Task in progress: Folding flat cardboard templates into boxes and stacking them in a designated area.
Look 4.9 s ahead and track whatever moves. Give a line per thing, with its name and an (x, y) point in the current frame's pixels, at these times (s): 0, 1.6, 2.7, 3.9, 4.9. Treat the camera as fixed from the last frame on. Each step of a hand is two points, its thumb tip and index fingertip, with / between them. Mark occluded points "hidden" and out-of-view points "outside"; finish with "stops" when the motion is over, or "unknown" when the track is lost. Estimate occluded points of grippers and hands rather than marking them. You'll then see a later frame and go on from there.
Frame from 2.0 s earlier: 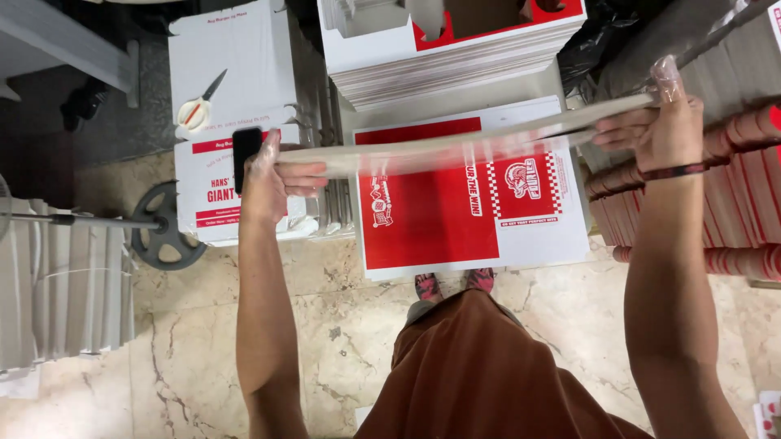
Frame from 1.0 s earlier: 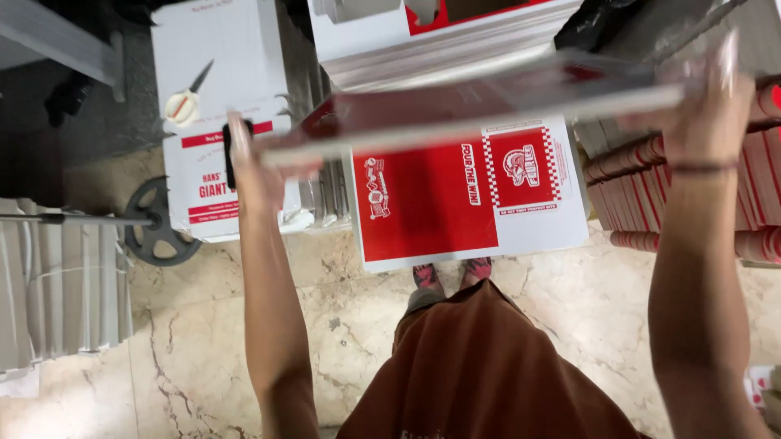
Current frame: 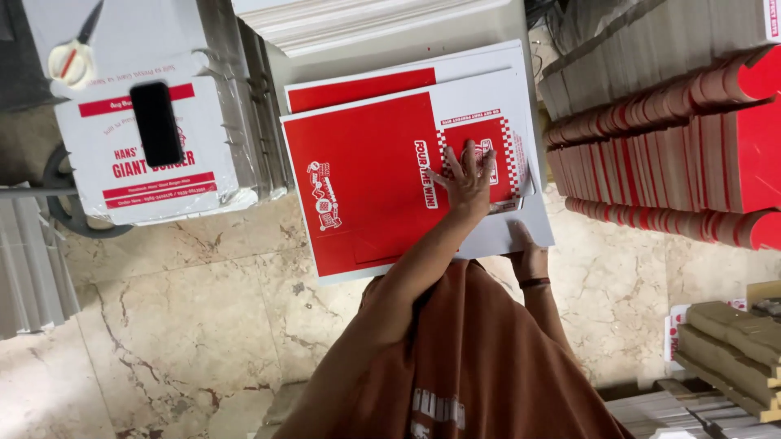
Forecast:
bunch of red and white die-cut box templates: (415, 173) (428, 182) (421, 175) (419, 172) (426, 175)
left hand: (484, 205)/(496, 157) (472, 206)/(488, 146) (439, 236)/(477, 192) (439, 207)/(471, 183) (447, 224)/(469, 185)
right hand: (516, 224)/(516, 220) (487, 97)/(509, 112) (480, 233)/(479, 230) (461, 225)/(472, 228) (453, 225)/(464, 218)

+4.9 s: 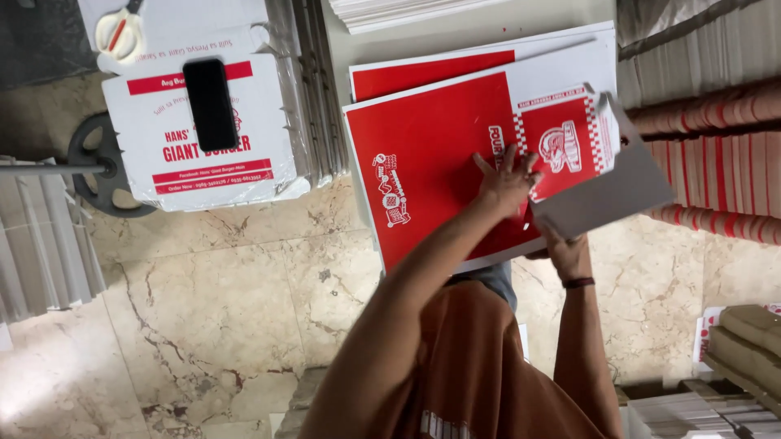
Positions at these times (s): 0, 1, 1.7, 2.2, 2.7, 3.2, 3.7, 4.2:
bunch of red and white die-cut box templates: (494, 165) (498, 144) (497, 144) (507, 154) (498, 161) (498, 193) (485, 188) (471, 158)
left hand: (513, 217)/(538, 175) (486, 214)/(495, 182) (426, 233)/(459, 193) (419, 232)/(453, 180) (439, 192)/(449, 159) (414, 198)/(391, 166) (505, 275)/(511, 274) (571, 242)/(577, 226)
right hand: (530, 220)/(539, 213) (548, 202)/(538, 216) (445, 252)/(457, 269) (415, 261)/(419, 256) (437, 275)/(438, 269) (506, 272)/(508, 289) (575, 153)/(606, 130) (624, 230)/(584, 243)

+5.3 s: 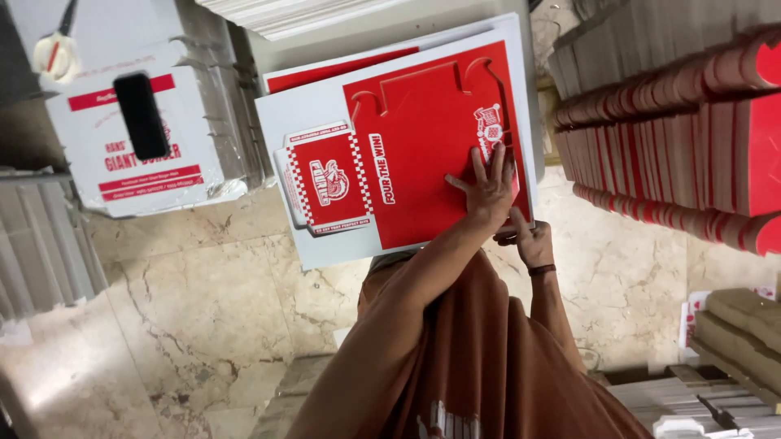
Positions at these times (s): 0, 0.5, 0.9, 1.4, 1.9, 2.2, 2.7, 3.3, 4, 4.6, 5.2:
bunch of red and white die-cut box templates: (397, 152) (400, 154) (400, 152) (407, 153) (400, 166) (406, 158) (414, 160) (412, 158) (419, 166) (413, 159) (420, 165)
left hand: (504, 206)/(510, 167) (476, 215)/(498, 178) (476, 202)/(499, 180) (485, 209)/(495, 179) (441, 193)/(470, 149) (469, 210)/(496, 183) (403, 239)/(409, 186) (400, 227)/(415, 179) (403, 228)/(415, 174) (320, 221)/(283, 193) (287, 157)/(295, 97)
right hand: (505, 213)/(505, 241) (498, 206)/(504, 223) (498, 210)/(500, 225) (493, 209)/(501, 225) (468, 239)/(472, 236) (500, 216)/(501, 228) (419, 229)/(411, 242) (389, 224)/(398, 249) (386, 240)/(390, 244) (486, 231)/(488, 230) (518, 133)/(532, 110)

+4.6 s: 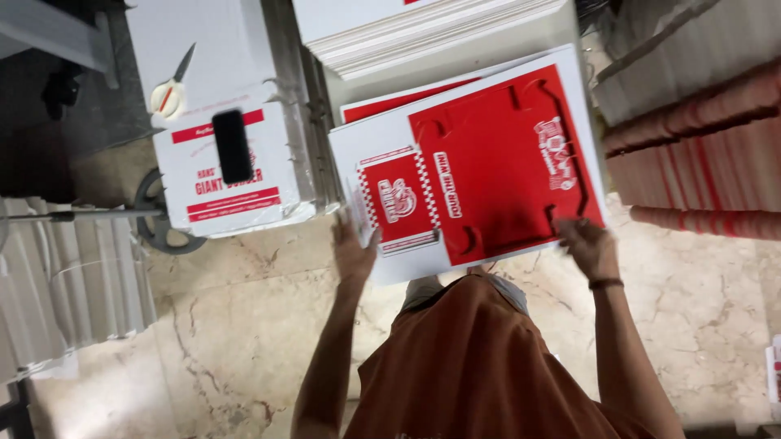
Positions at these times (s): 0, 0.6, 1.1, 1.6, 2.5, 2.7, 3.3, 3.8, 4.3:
red and white cardboard offcut frame: hidden hidden hidden hidden (475, 173) (474, 151) (479, 136) outside outside
left hand: (385, 227)/(351, 201) (352, 169)/(362, 115) (353, 156)/(365, 111) (366, 228)/(369, 233) (356, 228)/(357, 221) (331, 199)/(331, 197) (289, 157)/(289, 140) outside outside
right hand: (552, 231)/(552, 232) (572, 139)/(584, 119) (568, 140)/(579, 114) (560, 138)/(578, 126) (587, 133)/(596, 121) (589, 87)/(602, 76) (663, 3)/(677, 8) outside outside

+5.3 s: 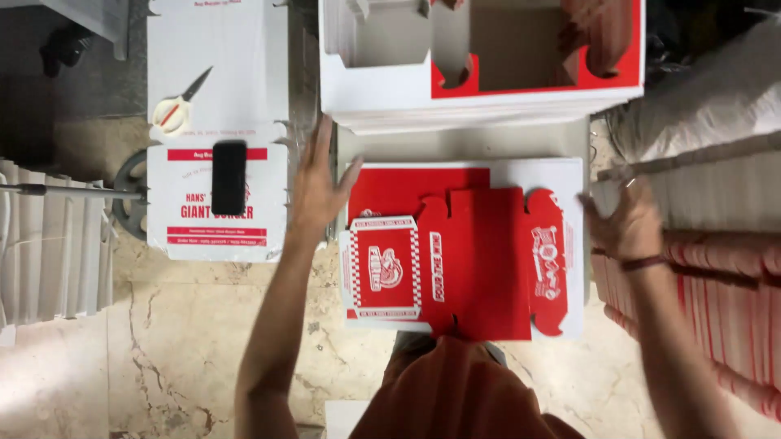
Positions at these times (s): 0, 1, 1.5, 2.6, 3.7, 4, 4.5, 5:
bunch of red and white die-cut box templates: (459, 262) (449, 281) (425, 282) outside outside hidden hidden hidden
bunch of red and white printed cardboard sheets: (461, 183) (461, 183) (461, 183) (461, 183) (461, 183) (468, 240) (453, 244) (450, 238)
left hand: (365, 162)/(331, 124) (328, 292)/(330, 269) (332, 267)/(338, 258) outside (358, 261)/(334, 239) (365, 283)/(350, 264) (368, 291)/(348, 266) (370, 293)/(354, 269)
right hand: (578, 200)/(613, 176) (535, 319)/(538, 318) (526, 377)/(523, 344) outside (607, 318)/(614, 314) (566, 274)/(577, 279) (554, 274)/(574, 280) (563, 271)/(576, 277)

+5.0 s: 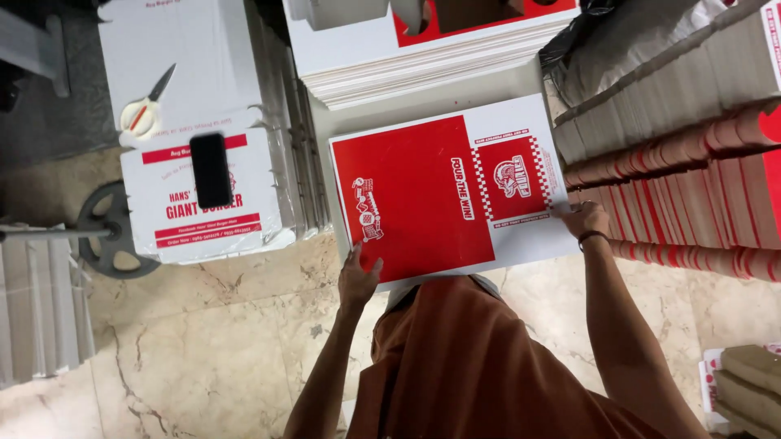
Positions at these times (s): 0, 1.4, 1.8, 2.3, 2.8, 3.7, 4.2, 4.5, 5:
bunch of red and white printed cardboard sheets: (449, 190) (463, 196) (471, 193) (442, 222) (437, 223) (485, 145) (453, 208) (459, 204) (457, 201)
left hand: (382, 260)/(360, 243) (371, 254)/(354, 241) (363, 257)/(348, 243) (351, 290)/(354, 287) (335, 290)/(324, 261) (211, 150)/(247, 154) (362, 292)/(343, 275) (489, 238)/(464, 202) (512, 229)/(505, 175)
right hand: (556, 207)/(568, 211) (557, 200)/(570, 198) (573, 230)/(556, 216) (543, 261)/(542, 270) (594, 262)/(588, 245) (714, 67)/(674, 94) (560, 253)/(561, 253) (543, 241)/(540, 244) (546, 245)/(535, 243)

